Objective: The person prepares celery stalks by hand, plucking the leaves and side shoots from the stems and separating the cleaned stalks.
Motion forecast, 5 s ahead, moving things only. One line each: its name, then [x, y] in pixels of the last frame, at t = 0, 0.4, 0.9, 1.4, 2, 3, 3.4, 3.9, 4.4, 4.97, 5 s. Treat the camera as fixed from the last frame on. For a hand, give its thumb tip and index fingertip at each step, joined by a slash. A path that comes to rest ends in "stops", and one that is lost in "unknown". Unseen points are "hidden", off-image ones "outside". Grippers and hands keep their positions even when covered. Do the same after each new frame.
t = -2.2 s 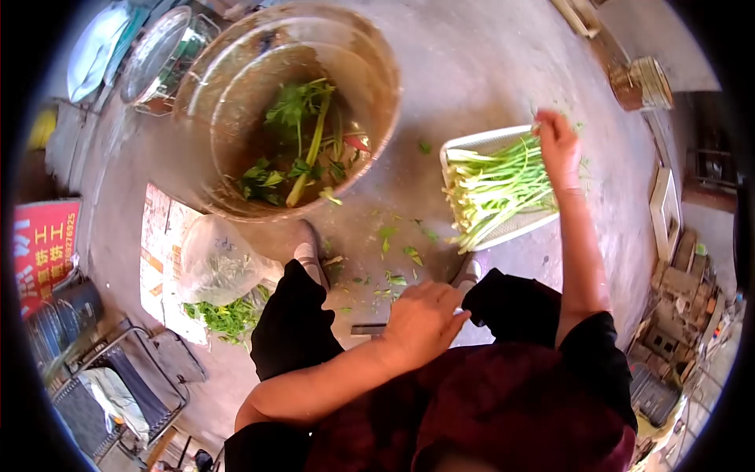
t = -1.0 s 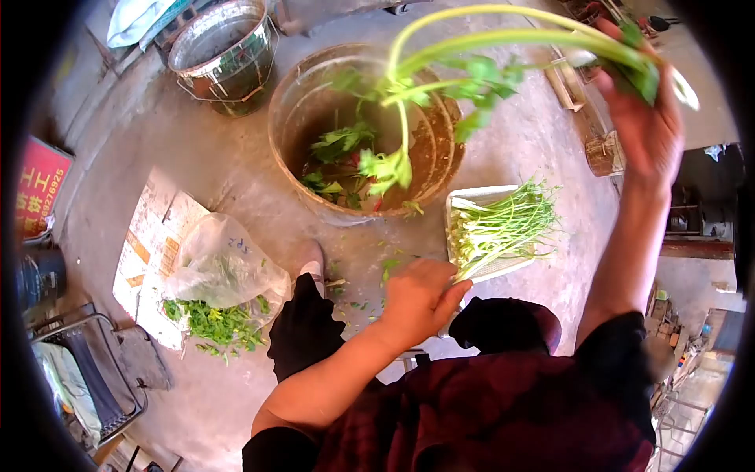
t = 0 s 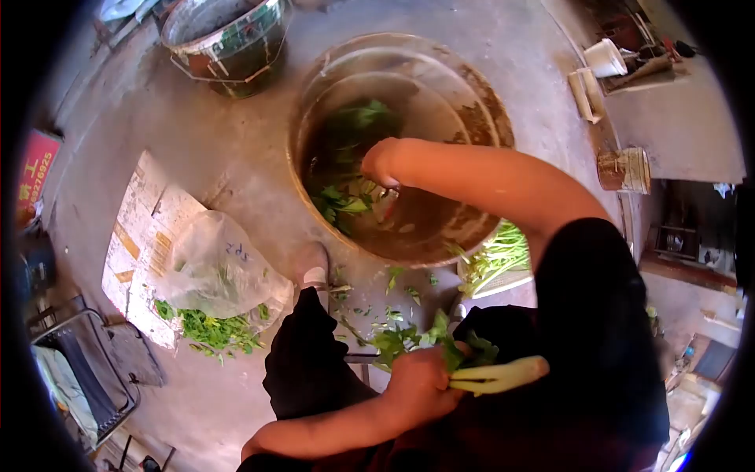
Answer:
bunch of leafy celery stalks: [454, 366] [402, 363] [415, 360] [409, 374] [415, 360] [382, 357] [397, 363] [435, 356] [539, 377] [539, 303] [539, 305]
left hand: [462, 382]/[463, 362] [429, 365]/[417, 342] [438, 368]/[428, 345] [426, 384]/[435, 339] [440, 394]/[442, 373] [413, 383]/[409, 354] [430, 379]/[424, 346] [467, 373]/[459, 354] [584, 379]/[590, 343] [599, 292]/[599, 282] [604, 301]/[600, 285]
right hand: [396, 182]/[382, 181] [377, 171]/[366, 157] [396, 153]/[398, 154] [503, 389]/[501, 374] [383, 159]/[392, 157] [337, 187]/[338, 188] [337, 189]/[342, 183] [633, 146]/[627, 130] [652, 341]/[655, 330] [582, 265]/[577, 257] [584, 259]/[578, 252]

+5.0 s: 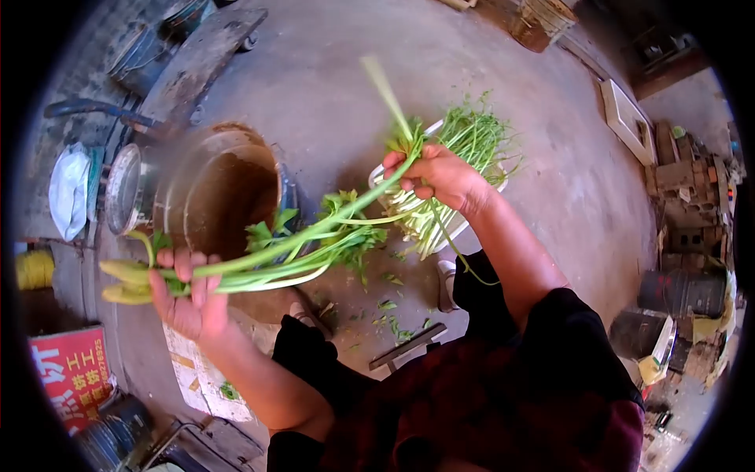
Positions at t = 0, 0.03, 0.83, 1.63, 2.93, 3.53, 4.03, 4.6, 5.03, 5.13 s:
bunch of leafy celery stalks: [245, 271] [256, 270] [356, 278] [307, 258] [319, 273] [306, 269] [326, 274] [308, 261] [286, 265] [278, 270]
left hand: [154, 270]/[171, 256] [152, 275]/[170, 258] [351, 249]/[353, 247] [299, 232]/[301, 226] [332, 265]/[339, 246] [308, 247]/[320, 233] [324, 259]/[332, 220] [318, 247]/[315, 232] [280, 259]/[292, 244] [260, 267]/[278, 245]
right hand: [397, 168]/[386, 166] [405, 158]/[395, 157] [490, 88]/[467, 97] [388, 167]/[359, 207] [335, 259]/[325, 256] [382, 174]/[372, 175] [338, 253]/[338, 254] [353, 237]/[356, 241] [375, 204]/[377, 209] [387, 193]/[391, 197]

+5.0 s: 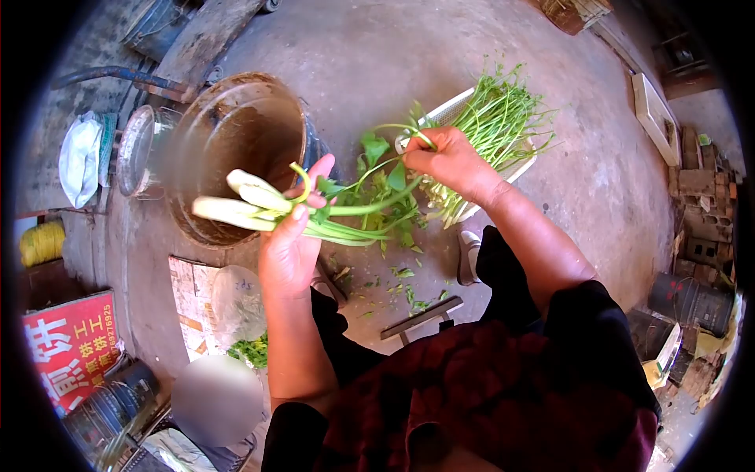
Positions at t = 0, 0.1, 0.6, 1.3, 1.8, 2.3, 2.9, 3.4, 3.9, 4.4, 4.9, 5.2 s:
bunch of leafy celery stalks: [307, 219] [298, 223] [279, 230] [317, 228] [339, 222] [271, 271] [235, 277] [312, 279] [333, 299] [353, 308] [399, 344] [360, 319]
left hand: [301, 210]/[316, 195] [278, 219]/[300, 194] [253, 201]/[274, 177] [317, 193]/[318, 195] [289, 180]/[308, 164] [271, 259]/[276, 252] [235, 266]/[243, 268] [337, 297]/[336, 280] [364, 305]/[362, 286] [376, 316]/[373, 299] [434, 349]/[429, 327] [380, 333]/[385, 328]
right hand: [409, 160]/[410, 166] [421, 150]/[424, 155] [478, 92]/[478, 98] [533, 46]/[509, 34] [501, 66]/[459, 67] [429, 157]/[427, 162] [405, 273]/[409, 268] [404, 287]/[405, 280] [368, 229]/[366, 238] [320, 183]/[316, 192] [425, 205]/[415, 208] [407, 284]/[393, 286]

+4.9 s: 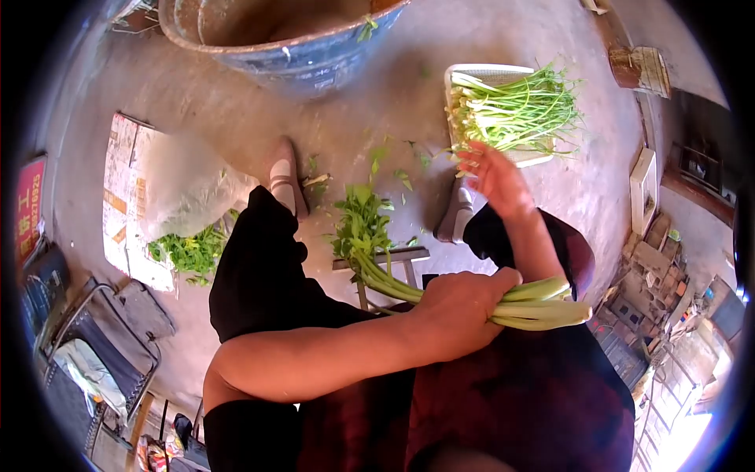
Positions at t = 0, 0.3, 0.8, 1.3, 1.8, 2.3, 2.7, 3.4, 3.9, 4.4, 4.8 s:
bunch of leafy celery stalks: [454, 301] [468, 263] [520, 217] [574, 131] [577, 162] [567, 134] [649, 85] outside [543, 12] outside [509, 7]
left hand: [503, 317]/[504, 289] [495, 291]/[497, 283] [646, 247]/[631, 160] [636, 161]/[629, 152] [645, 229]/[620, 178] [656, 150]/[641, 143] unknown
right hand: [490, 149]/[471, 146] [452, 225]/[427, 221] [464, 216]/[462, 179] [526, 174]/[531, 150] [513, 200]/[518, 186] [541, 172]/[537, 152] [621, 120]/[637, 110] [600, 85]/[587, 51] [595, 125]/[576, 90] [625, 86]/[624, 65] [652, 113]/[643, 101]

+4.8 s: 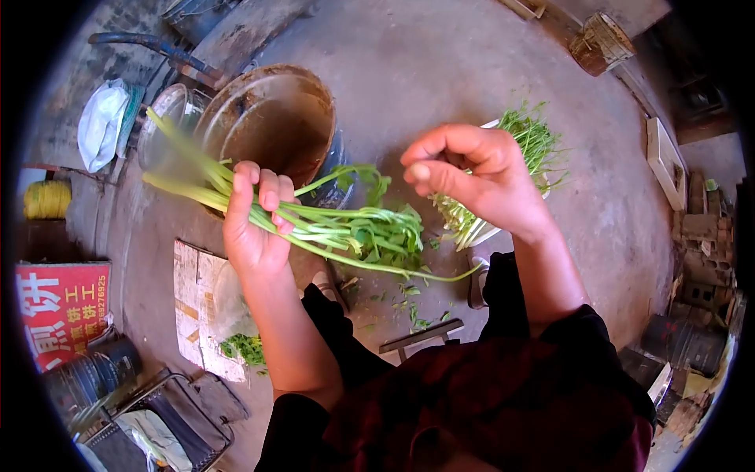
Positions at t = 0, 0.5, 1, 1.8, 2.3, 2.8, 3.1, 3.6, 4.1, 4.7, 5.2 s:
bunch of leafy celery stalks: [283, 215] [282, 213] [274, 222] [252, 218] [255, 223] [244, 223] [228, 230] [210, 264] [281, 260] [274, 264] [271, 265]
left hand: [234, 176]/[249, 180] [261, 179]/[266, 178] [253, 177]/[263, 181] [203, 184]/[215, 194] [201, 191]/[210, 189] [202, 190]/[213, 190] [180, 201]/[199, 215] [148, 265]/[175, 261] [229, 235]/[255, 243] [225, 238]/[250, 246] [233, 238]/[254, 247]
right hand: [416, 175]/[411, 170] [380, 225]/[367, 199] [365, 229]/[349, 229] [408, 160]/[389, 166] [385, 247]/[383, 235] [388, 223]/[392, 218] [392, 210]/[393, 207] [426, 136]/[427, 155] [415, 212]/[388, 209] [390, 251]/[380, 246] [409, 171]/[403, 176]

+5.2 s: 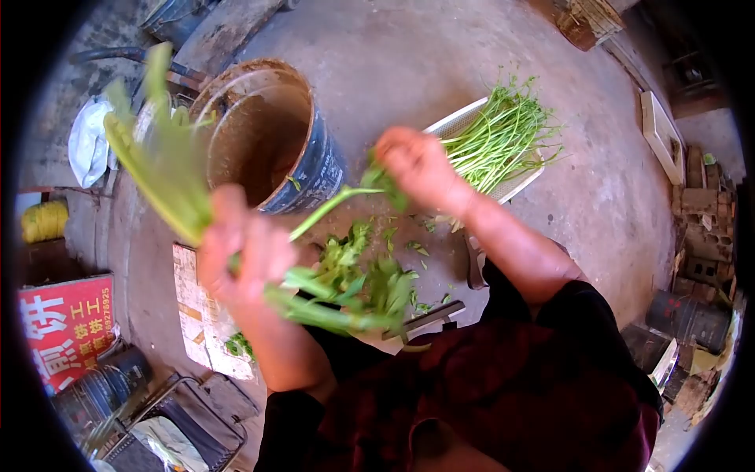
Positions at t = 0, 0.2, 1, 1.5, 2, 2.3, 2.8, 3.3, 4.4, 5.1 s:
bunch of leafy celery stalks: [242, 260] [211, 265] [208, 278] [200, 279] [234, 250] [230, 249] [213, 282] [222, 280] [242, 267] [238, 267]
left hand: [203, 236]/[226, 243] [156, 242]/[180, 250] [135, 262]/[155, 271] [141, 270]/[165, 272] [188, 221]/[212, 231] [184, 225]/[207, 233] [161, 283]/[186, 277] [160, 269]/[187, 273] [191, 234]/[217, 242] [182, 220]/[204, 234]
right hand: [389, 153]/[383, 159] [419, 106]/[419, 123] [381, 176]/[375, 176] [380, 167]/[366, 163] [331, 281]/[309, 269] [340, 268]/[333, 261] [364, 218]/[352, 226] [343, 271]/[341, 252] [343, 278]/[332, 280] [339, 293]/[332, 285]

